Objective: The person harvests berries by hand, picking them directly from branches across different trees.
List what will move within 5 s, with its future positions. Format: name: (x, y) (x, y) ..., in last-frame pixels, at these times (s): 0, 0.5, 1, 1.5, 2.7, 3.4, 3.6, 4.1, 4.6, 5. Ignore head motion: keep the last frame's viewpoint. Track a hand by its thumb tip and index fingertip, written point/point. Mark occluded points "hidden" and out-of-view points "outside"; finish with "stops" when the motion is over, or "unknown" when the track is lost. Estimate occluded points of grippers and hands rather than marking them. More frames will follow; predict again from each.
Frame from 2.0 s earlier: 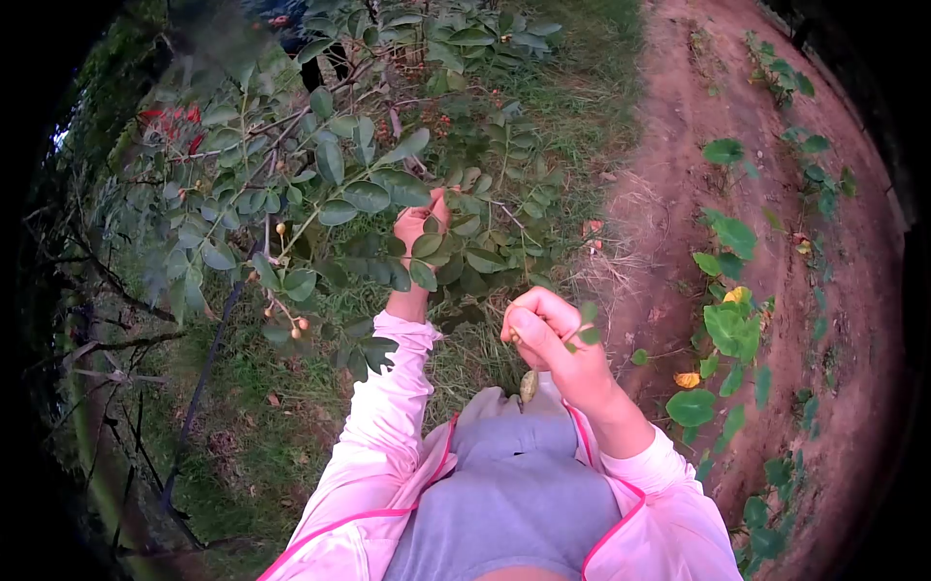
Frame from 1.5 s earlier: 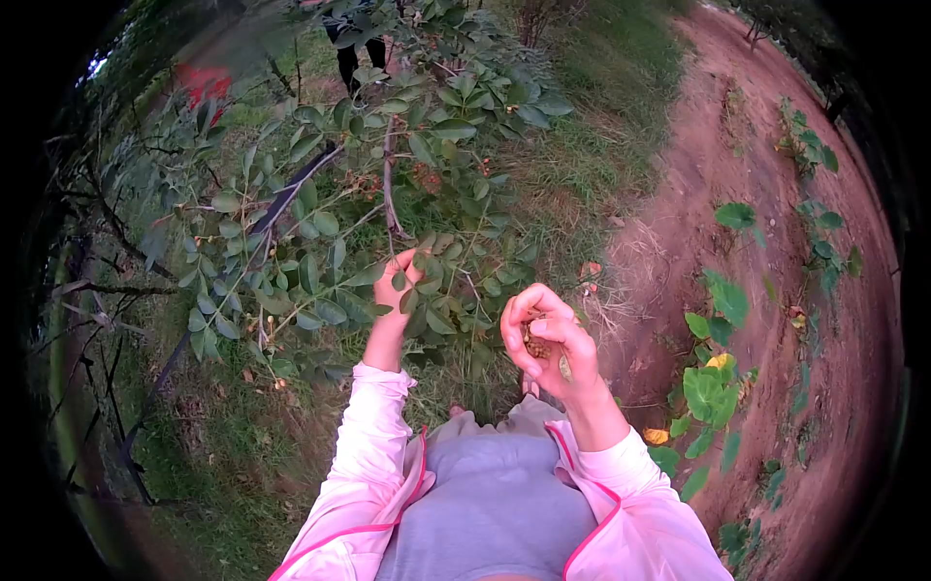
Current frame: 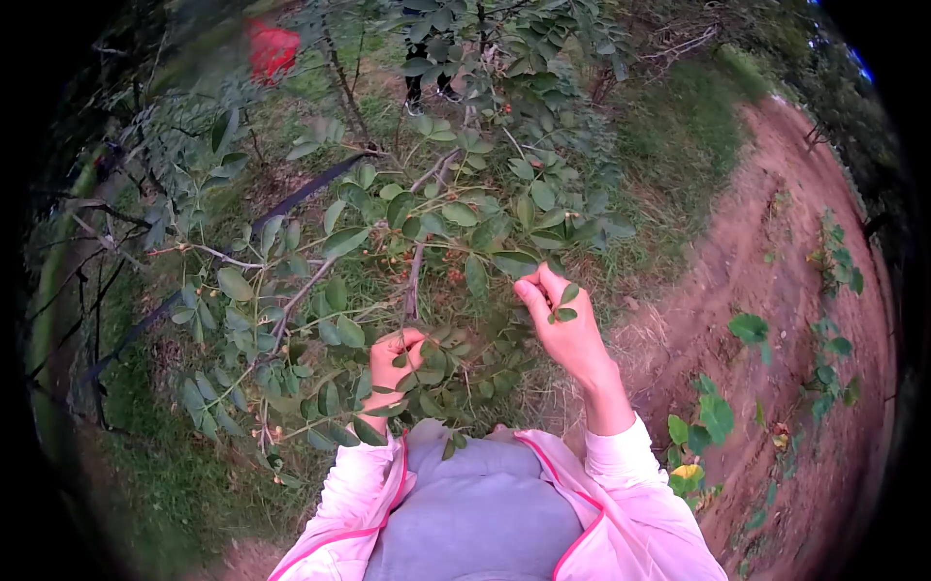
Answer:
leafy berry branch: (386, 276) (379, 264) (383, 259) (387, 248) (394, 264) (401, 272) (400, 268) (399, 272) (401, 274) (420, 302)
handful of small berries: (550, 301) (600, 337) (547, 293) (600, 308) (607, 340) (510, 307) (500, 292) (499, 299) (504, 312) (529, 322)
left hand: (427, 343)/(429, 342) (418, 339)/(421, 339) (420, 342)/(422, 341) (425, 339)/(428, 336) (430, 342)/(433, 341) (451, 339)/(451, 340) (448, 339)/(450, 337) (448, 340)/(450, 338) (450, 341)/(453, 340) (458, 345)/(458, 343)
right hand: (523, 286)/(531, 286) (607, 295)/(596, 321) (516, 277)/(518, 277) (612, 280)/(597, 283) (602, 298)/(591, 311) (503, 265)/(487, 264) (489, 253)/(470, 254) (488, 256)/(488, 263) (487, 264)/(483, 268) (517, 280)/(507, 286)

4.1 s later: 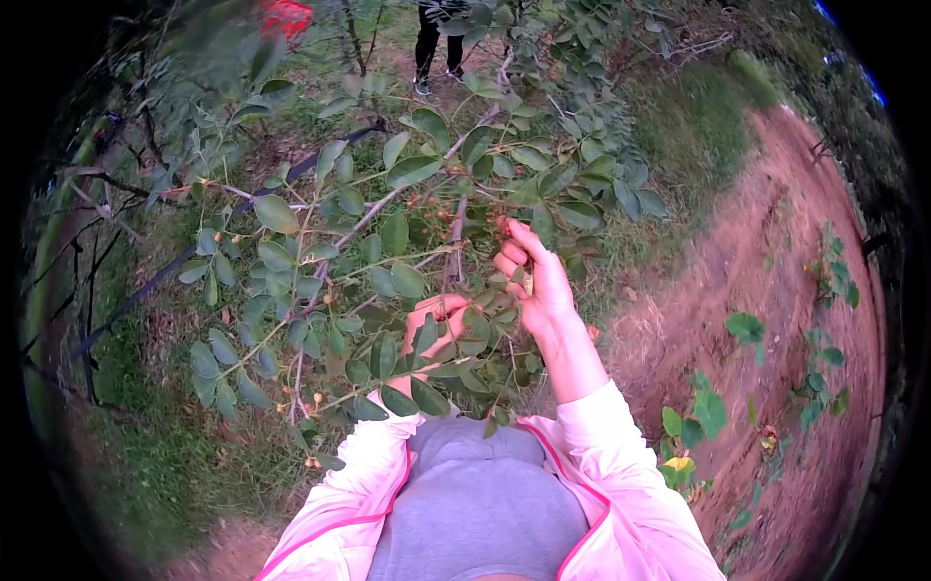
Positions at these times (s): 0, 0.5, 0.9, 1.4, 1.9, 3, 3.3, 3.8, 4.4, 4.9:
leafy berry branch: (422, 240) (425, 241) (440, 272) (440, 234) (447, 243) (434, 237) (436, 243) (433, 240) (429, 242) (430, 247)
handful of small berries: (528, 270) (533, 284) (559, 294) (599, 309) (578, 288) (555, 282) (574, 282) (533, 299) (506, 241) (507, 240)
left hand: (469, 312)/(471, 310) (473, 312)/(475, 312) (477, 318)/(477, 316) (493, 313)/(494, 310) (499, 315)/(498, 311) (484, 315)/(485, 311) (486, 315)/(486, 312) (486, 316)/(477, 324) (482, 319)/(485, 313) (481, 318)/(483, 312)
right hand: (520, 227)/(519, 234) (519, 235)/(513, 239) (549, 252)/(540, 257) (596, 272)/(594, 286) (572, 251)/(552, 244) (550, 249)/(545, 262) (581, 247)/(562, 254) (516, 244)/(493, 241) (463, 223)/(467, 226) (463, 221)/(462, 230)

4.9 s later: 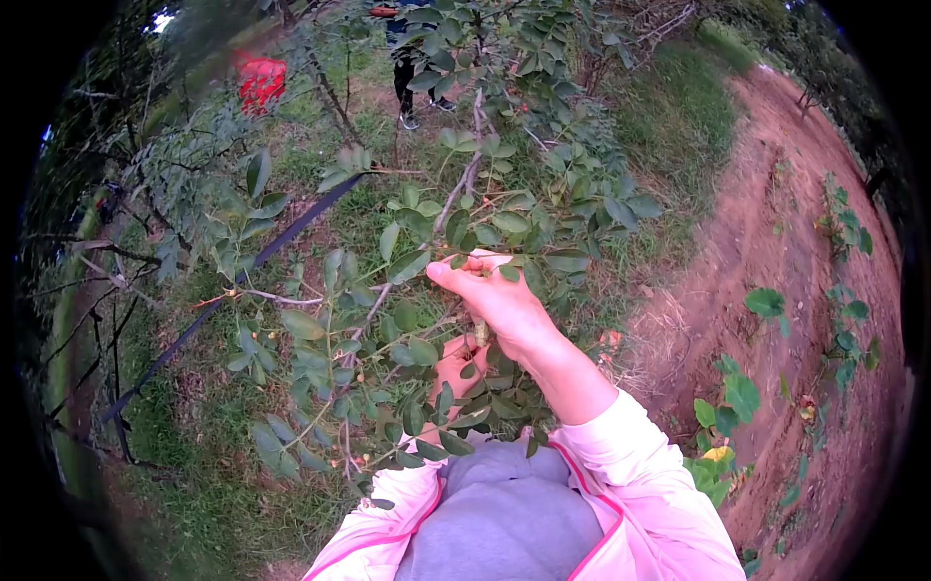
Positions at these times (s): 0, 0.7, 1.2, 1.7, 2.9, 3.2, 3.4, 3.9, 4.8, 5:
leafy berry branch: (425, 288) (475, 302) (409, 261) (412, 271) (436, 287) (440, 286) (439, 279) (462, 301) (432, 272) (431, 270)
handful of small berries: (483, 276) (566, 310) (606, 328) (598, 355) hidden hidden hidden hidden hidden (558, 201)
left hand: (484, 347)/(485, 341) (486, 354)/(486, 351) (473, 343)/(474, 342) (476, 341)/(479, 341) (497, 345)/(496, 344) (496, 347)/(495, 349) (495, 343)/(495, 344) (485, 339)/(478, 338) (500, 337)/(499, 340) (506, 339)/(504, 338)
right hand: (437, 266)/(441, 273) (533, 299)/(535, 296) (585, 318)/(577, 317) (595, 320)/(580, 319) (497, 209)/(503, 227) (502, 204)/(510, 223) (504, 198)/(495, 210) (519, 213)/(516, 235) (539, 222)/(529, 240) (522, 191)/(525, 199)

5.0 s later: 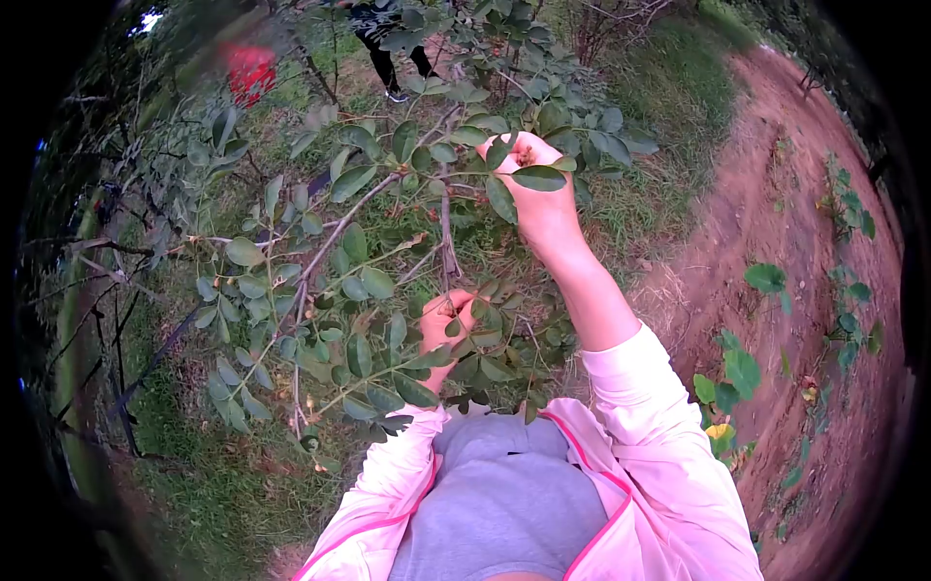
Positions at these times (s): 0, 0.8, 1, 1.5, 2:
handful of small berries: (525, 157) (528, 183) (528, 189) (530, 208) (491, 219)
right hand: (486, 147)/(491, 157) (468, 167)/(465, 155) (473, 160)/(468, 153) (513, 155)/(487, 169) (454, 162)/(439, 170)

